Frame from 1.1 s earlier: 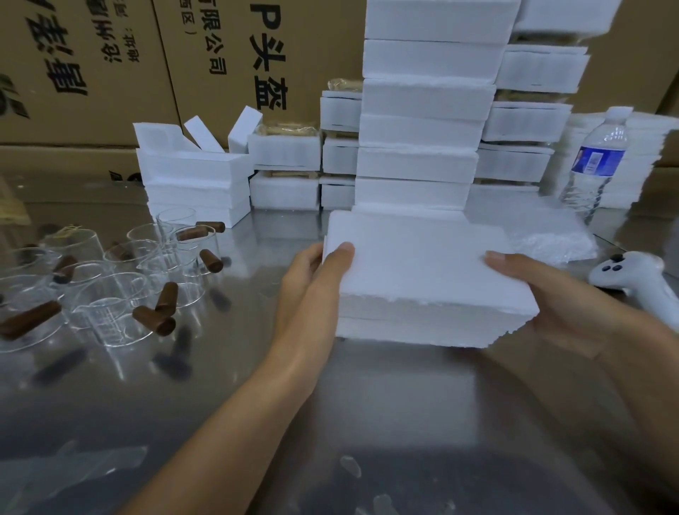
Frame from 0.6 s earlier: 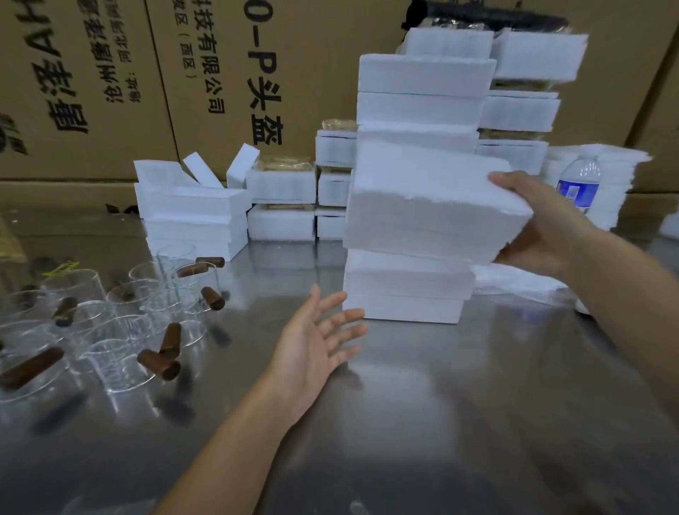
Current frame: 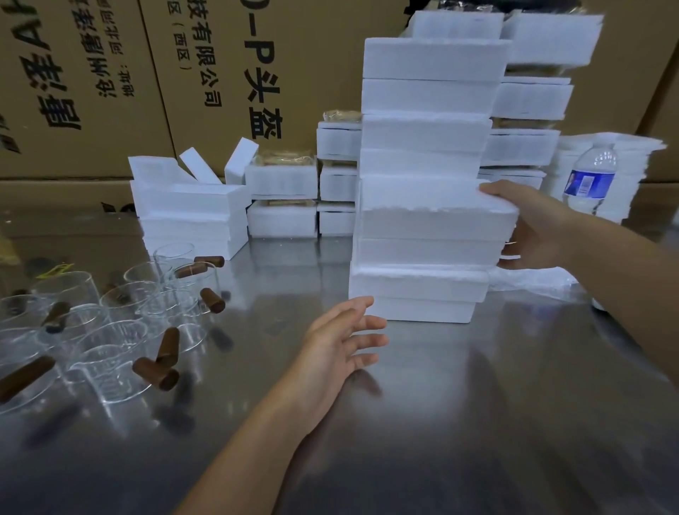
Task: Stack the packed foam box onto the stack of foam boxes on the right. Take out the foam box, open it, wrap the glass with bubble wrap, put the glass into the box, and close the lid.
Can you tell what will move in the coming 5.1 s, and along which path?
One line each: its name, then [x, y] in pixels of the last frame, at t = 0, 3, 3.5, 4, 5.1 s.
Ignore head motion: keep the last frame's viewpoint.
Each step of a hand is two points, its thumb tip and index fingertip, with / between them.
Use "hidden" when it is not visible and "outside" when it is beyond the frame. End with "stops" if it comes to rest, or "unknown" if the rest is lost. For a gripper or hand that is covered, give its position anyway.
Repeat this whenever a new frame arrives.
white foam box lid: [191, 201] hidden hidden hidden [354, 328]
white foam box base: [193, 230] hidden hidden hidden [362, 395]

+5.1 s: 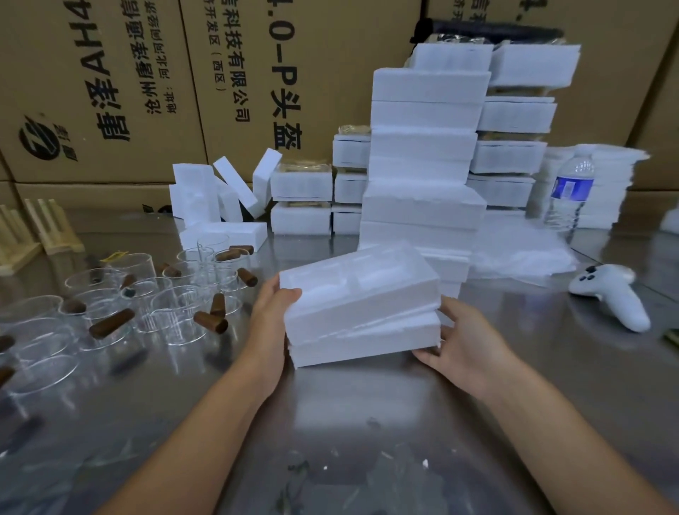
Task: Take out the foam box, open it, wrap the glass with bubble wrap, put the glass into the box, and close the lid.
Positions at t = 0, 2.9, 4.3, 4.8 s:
white foam box lid: [361, 291] [367, 316] stops
white foam box base: [366, 340] [513, 328] stops
glass cup with wooden handle: [178, 314] [217, 241] [339, 264] [344, 264]
left hand: [296, 290]/[301, 269] [314, 331]/[309, 335] [325, 249]/[350, 256] [330, 245]/[357, 251]
right hand: [426, 297]/[412, 294] [262, 249]/[260, 255] [506, 240]/[500, 237] [510, 281]/[519, 268]

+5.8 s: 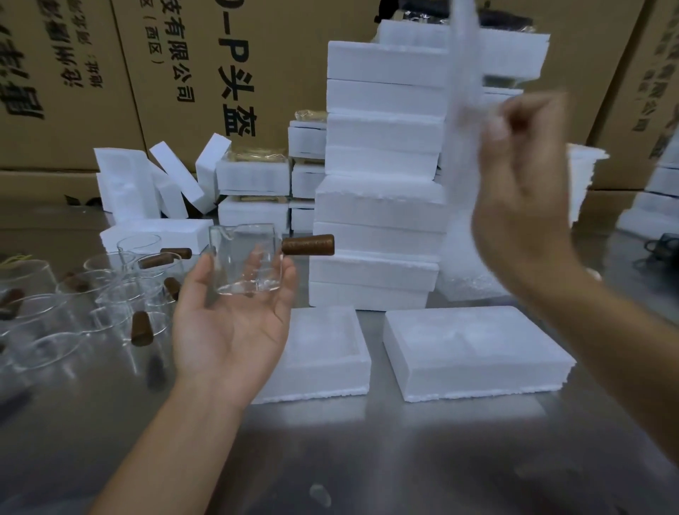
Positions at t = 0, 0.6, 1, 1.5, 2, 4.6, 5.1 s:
glass cup with wooden handle: [246, 258] [185, 248] [183, 205] [373, 265] [390, 240] [373, 259] [369, 260]
bubble wrap sheet: [464, 149] [294, 314] [350, 349] [350, 349] [350, 349] [401, 281] [417, 292]
left hand: [222, 242]/[263, 243] [155, 241]/[215, 224] [144, 194]/[227, 192] [373, 239]/[383, 249] [371, 260]/[372, 274] [347, 262]/[339, 239] [373, 276]/[358, 245]
right hand: [490, 115]/[487, 121] [349, 336]/[332, 348] [410, 279]/[410, 248] [398, 286]/[383, 298] [419, 272]/[407, 263] unknown

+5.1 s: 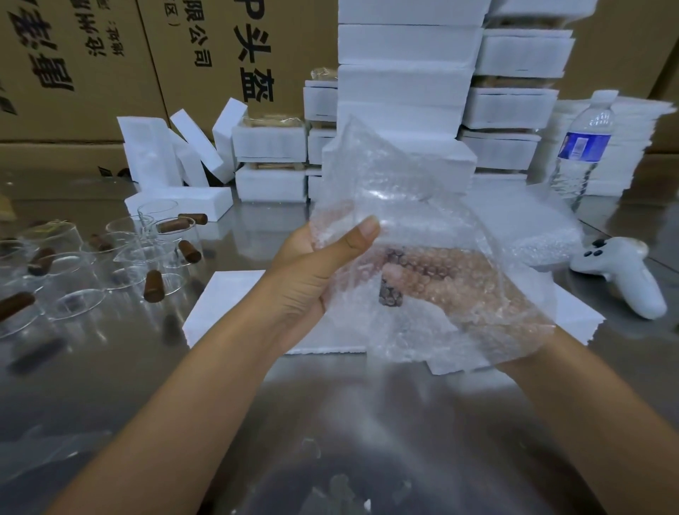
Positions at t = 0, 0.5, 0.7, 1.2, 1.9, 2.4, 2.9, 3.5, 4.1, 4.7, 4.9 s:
glass cup with wooden handle: [371, 218] [339, 211] [294, 207] [329, 218] [337, 226] [388, 274] [380, 270] [387, 273] [375, 280] [375, 284] [340, 259]
bubble wrap sheet: [419, 250] [404, 227] [349, 176] [396, 183] [414, 178] [441, 219] [411, 240] [413, 254] [394, 269] [398, 268] [375, 244]
left hand: [371, 232]/[364, 204] [343, 215]/[350, 196] [302, 196]/[309, 171] [354, 212]/[361, 193] [384, 240]/[346, 183] [440, 302]/[407, 228] [433, 278]/[411, 231] [438, 311]/[404, 213] [429, 306]/[404, 218] [435, 304]/[403, 250] [404, 245]/[364, 240]

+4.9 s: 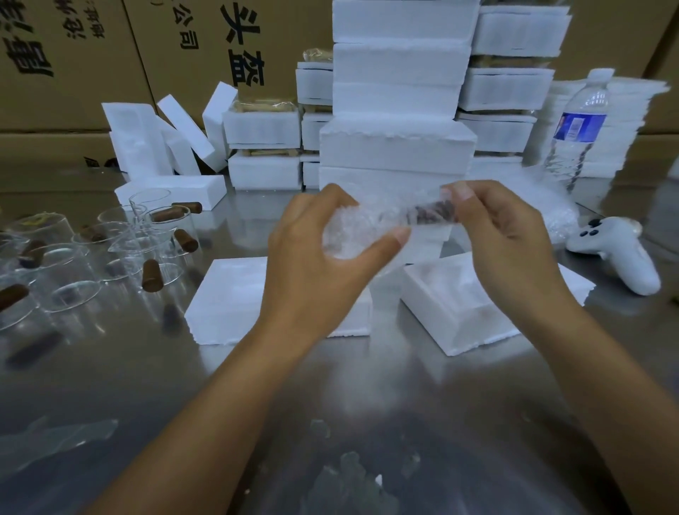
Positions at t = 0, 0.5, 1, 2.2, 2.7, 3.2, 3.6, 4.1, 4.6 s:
white foam box lid: [255, 299] [255, 299] [255, 299] [254, 294] [290, 110] [392, 178] [413, 231] [418, 245] [416, 250]
white foam box base: [477, 303] [477, 303] [491, 302] [407, 313] stops
glass cup with wooden handle: [363, 228] [415, 247] [499, 227] [394, 261] [394, 261] [394, 261] hidden hidden hidden
bubble wrap sheet: [382, 223] [428, 236] [509, 229] [407, 262] [407, 262] [407, 262] hidden hidden hidden
left hand: [409, 225]/[368, 221] [457, 275]/[415, 211] [472, 347]/[473, 301] [374, 315]/[356, 256] [278, 130]/[259, 72] [280, 182]/[298, 160] [311, 194]/[320, 208] [324, 212]/[340, 209] [337, 224]/[335, 210]
right hand: [455, 179]/[437, 191] [471, 184]/[464, 206] [560, 195]/[546, 192] [494, 221]/[495, 217] [478, 257]/[487, 262] [519, 163]/[471, 174] [474, 199]/[458, 213] [476, 210]/[459, 224] [477, 208]/[457, 220]

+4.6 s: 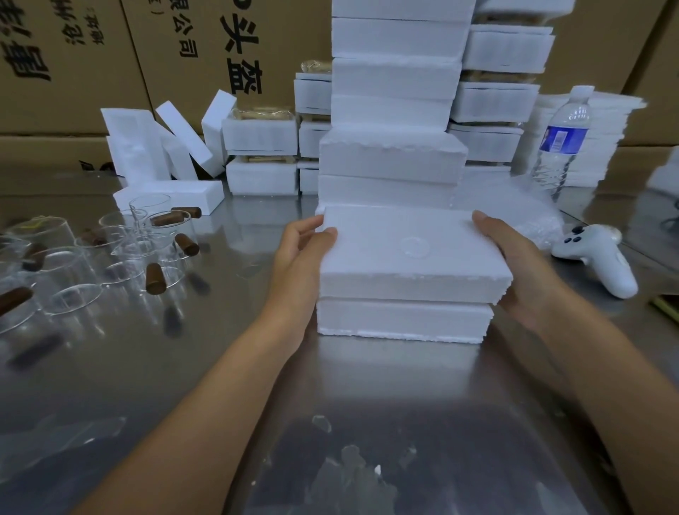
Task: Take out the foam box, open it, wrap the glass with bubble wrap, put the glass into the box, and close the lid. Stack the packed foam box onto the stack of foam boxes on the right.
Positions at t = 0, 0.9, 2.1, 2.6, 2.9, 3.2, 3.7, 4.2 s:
white foam box lid: [412, 255] [406, 262] [392, 245] [477, 86] [444, 62] [420, 46] [408, 74] [409, 73]
white foam box base: [403, 319] [401, 318] [388, 302] [432, 154] [422, 122] [415, 98] [403, 117] [404, 118]
left hand: [336, 230]/[334, 216] [332, 234]/[337, 220] [315, 226]/[329, 233] [291, 211]/[312, 211] [336, 238]/[344, 239] stops
right hand: [467, 216]/[449, 227] [451, 238]/[444, 251] [461, 221]/[416, 249] [552, 137]/[520, 129] unknown

